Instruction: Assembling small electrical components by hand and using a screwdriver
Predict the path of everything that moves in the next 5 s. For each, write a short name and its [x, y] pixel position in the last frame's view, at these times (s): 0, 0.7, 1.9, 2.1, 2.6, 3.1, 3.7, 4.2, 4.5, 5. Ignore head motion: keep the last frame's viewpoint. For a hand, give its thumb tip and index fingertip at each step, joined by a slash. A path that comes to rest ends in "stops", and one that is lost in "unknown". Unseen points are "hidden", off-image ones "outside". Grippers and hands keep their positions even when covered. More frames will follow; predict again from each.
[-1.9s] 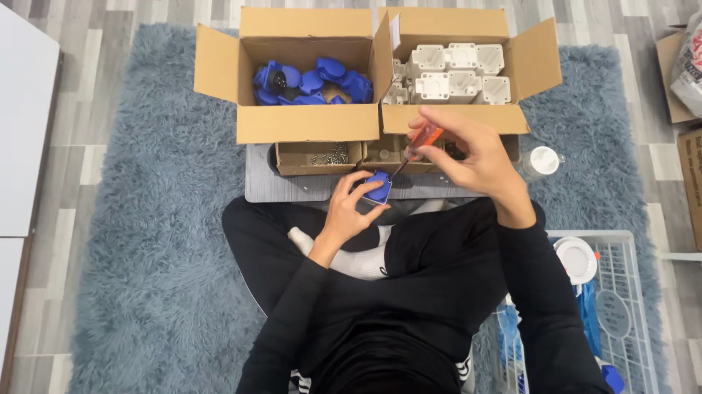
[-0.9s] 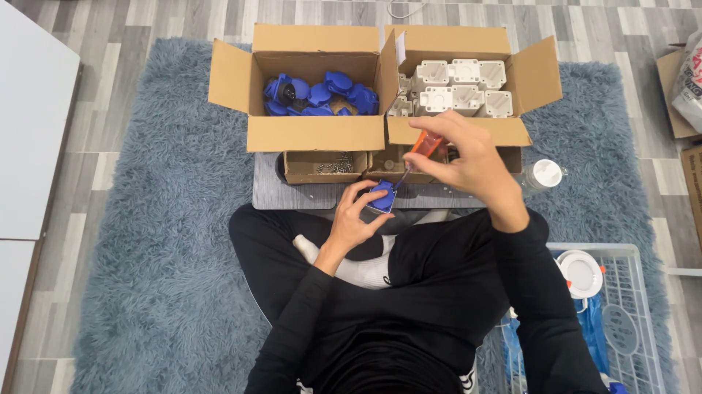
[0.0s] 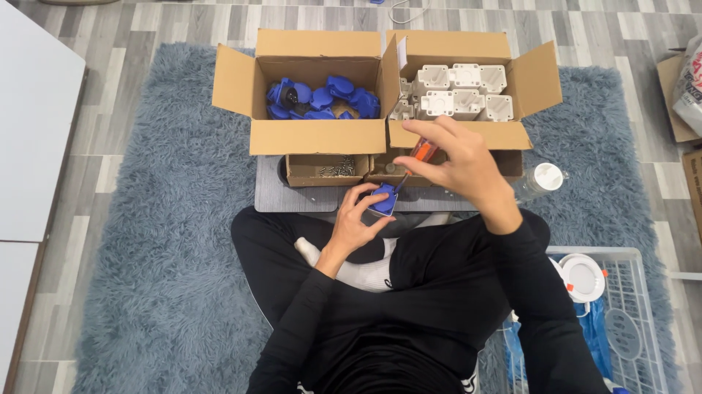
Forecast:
orange-handled screwdriver: [419, 156] [418, 157] [420, 156] [416, 165] [420, 164] [416, 169] [413, 159] [414, 167] [421, 165] [437, 168]
right hand: [400, 158]/[401, 120] [407, 166]/[404, 128] [397, 156]/[406, 125] [419, 171]/[399, 131] [401, 162]/[400, 131] [429, 177]/[397, 128] [395, 156]/[396, 125] [405, 176]/[402, 141] [400, 168]/[418, 132] [433, 169]/[479, 138]

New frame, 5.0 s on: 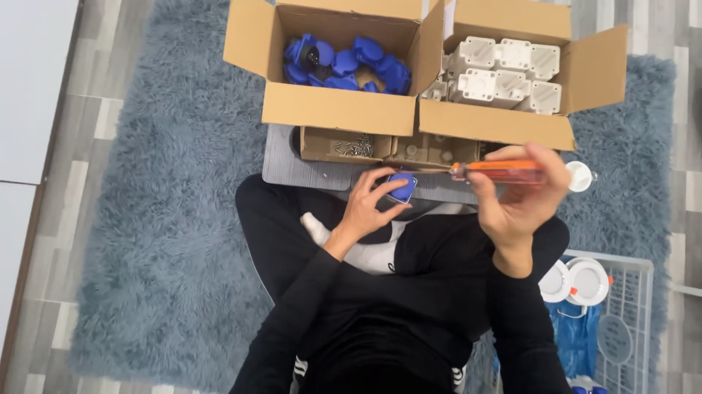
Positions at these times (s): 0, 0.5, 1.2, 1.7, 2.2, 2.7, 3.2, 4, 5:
orange-handled screwdriver: [474, 171] [413, 154] [417, 156] [440, 159] [461, 195] [453, 206] [472, 197] [467, 201] [480, 197]
blue-capped socket with white base: [401, 187] [403, 171] stops
left hand: [409, 203]/[407, 181] [406, 208]/[405, 175] [347, 330]/[366, 330] [362, 327]/[375, 326] [348, 199]/[343, 165] [349, 197]/[353, 184] [346, 129]/[350, 123] [355, 114]/[358, 110] [376, 175]/[381, 172]
right hand: [469, 171]/[532, 145] [408, 160]/[435, 148] [414, 165]/[441, 148] [447, 168]/[480, 161] [490, 199]/[516, 193] [482, 208]/[507, 199] [506, 206]/[528, 202] [500, 207]/[520, 201] [514, 201]/[539, 194]

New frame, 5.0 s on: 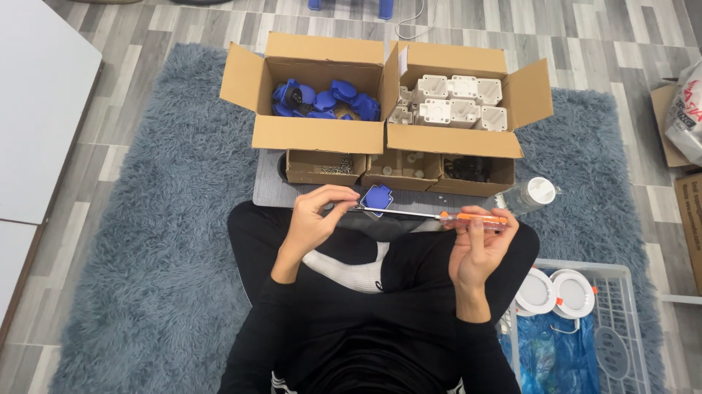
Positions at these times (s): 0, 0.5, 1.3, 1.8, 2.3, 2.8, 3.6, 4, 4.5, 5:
orange-handled screwdriver: [450, 218] [456, 217] [453, 224] [386, 220] [326, 188] [344, 170] [372, 181] [366, 178] [370, 179] [374, 177]
left hand: [353, 202]/[357, 199] [357, 208]/[362, 207] [356, 233]/[361, 229] [380, 242]/[382, 205] [338, 198]/[321, 168] [353, 176]/[334, 145] [368, 174]/[386, 165] [380, 179]/[388, 162] [384, 180]/[387, 159] [368, 174]/[389, 156]
right hand: [479, 218]/[499, 211] [484, 216]/[507, 208] [472, 224]/[511, 199] [371, 228]/[391, 193] [376, 206]/[394, 180] [364, 213]/[372, 201] stops

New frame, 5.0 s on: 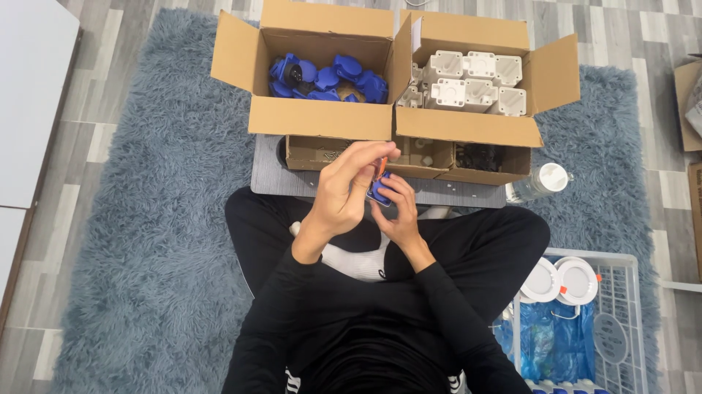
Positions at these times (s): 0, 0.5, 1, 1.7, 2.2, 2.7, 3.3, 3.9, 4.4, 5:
orange-handled screwdriver: [381, 167] [386, 173] [390, 171] [388, 178] [388, 176] [391, 175] [387, 174] [393, 167] [302, 146] [295, 144]
left hand: [374, 164]/[397, 145] [387, 171]/[405, 155] [386, 169]/[405, 152] [403, 185]/[407, 159] [401, 185]/[403, 157] [404, 184]/[407, 155] [401, 182]/[401, 154] [395, 177]/[411, 142] [309, 147]/[259, 119] [301, 143]/[272, 123]

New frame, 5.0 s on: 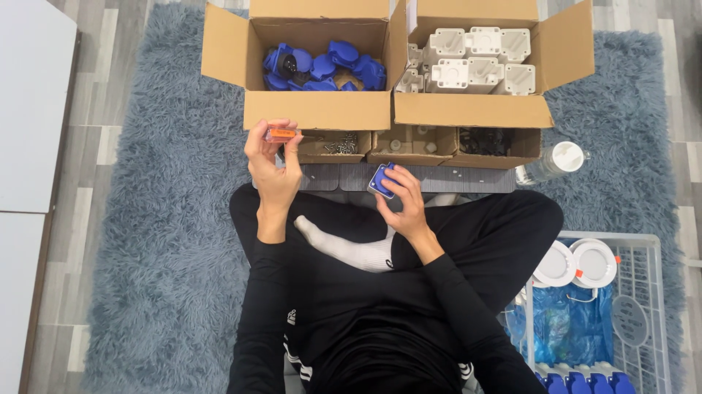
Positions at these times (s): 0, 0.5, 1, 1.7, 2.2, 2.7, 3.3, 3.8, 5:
orange-handled screwdriver: [290, 137] [264, 148] [301, 188] [315, 190] [312, 188] [297, 178] [307, 179] [337, 174] [375, 192]
left hand: [297, 135]/[263, 118] [272, 143]/[196, 138] [308, 187]/[220, 169] [317, 191]/[239, 164] [317, 188]/[242, 161] [300, 181]/[222, 154] [317, 180]/[256, 147] [349, 179]/[314, 144] [385, 192]/[393, 169]
right hand: [376, 192]/[382, 179] [378, 190]/[383, 178] [385, 198]/[391, 177] [401, 191]/[398, 178] [399, 194]/[401, 184] [378, 203]/[386, 168] [377, 196]/[378, 170] [374, 194]/[379, 172] [377, 197]/[383, 180]

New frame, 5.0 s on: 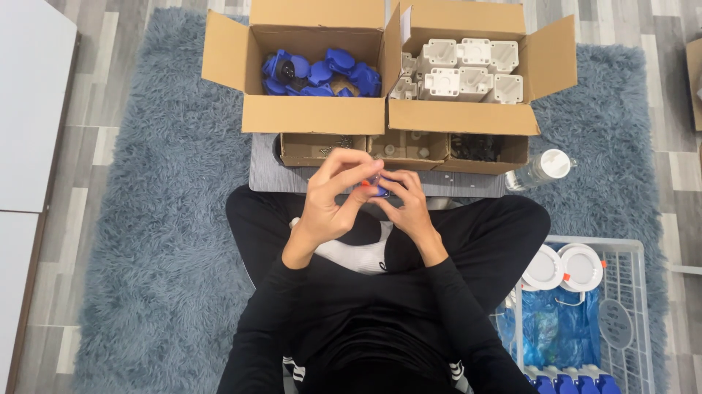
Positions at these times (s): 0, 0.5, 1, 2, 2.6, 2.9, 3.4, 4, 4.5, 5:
left hand: [378, 186]/[386, 163] [383, 190]/[387, 163] [385, 190]/[382, 162] [365, 185]/[385, 167] [364, 183]/[383, 160] [381, 190]/[384, 163] [377, 184]/[383, 161] [369, 182]/[383, 160] [368, 183]/[381, 163] [360, 180]/[377, 152]

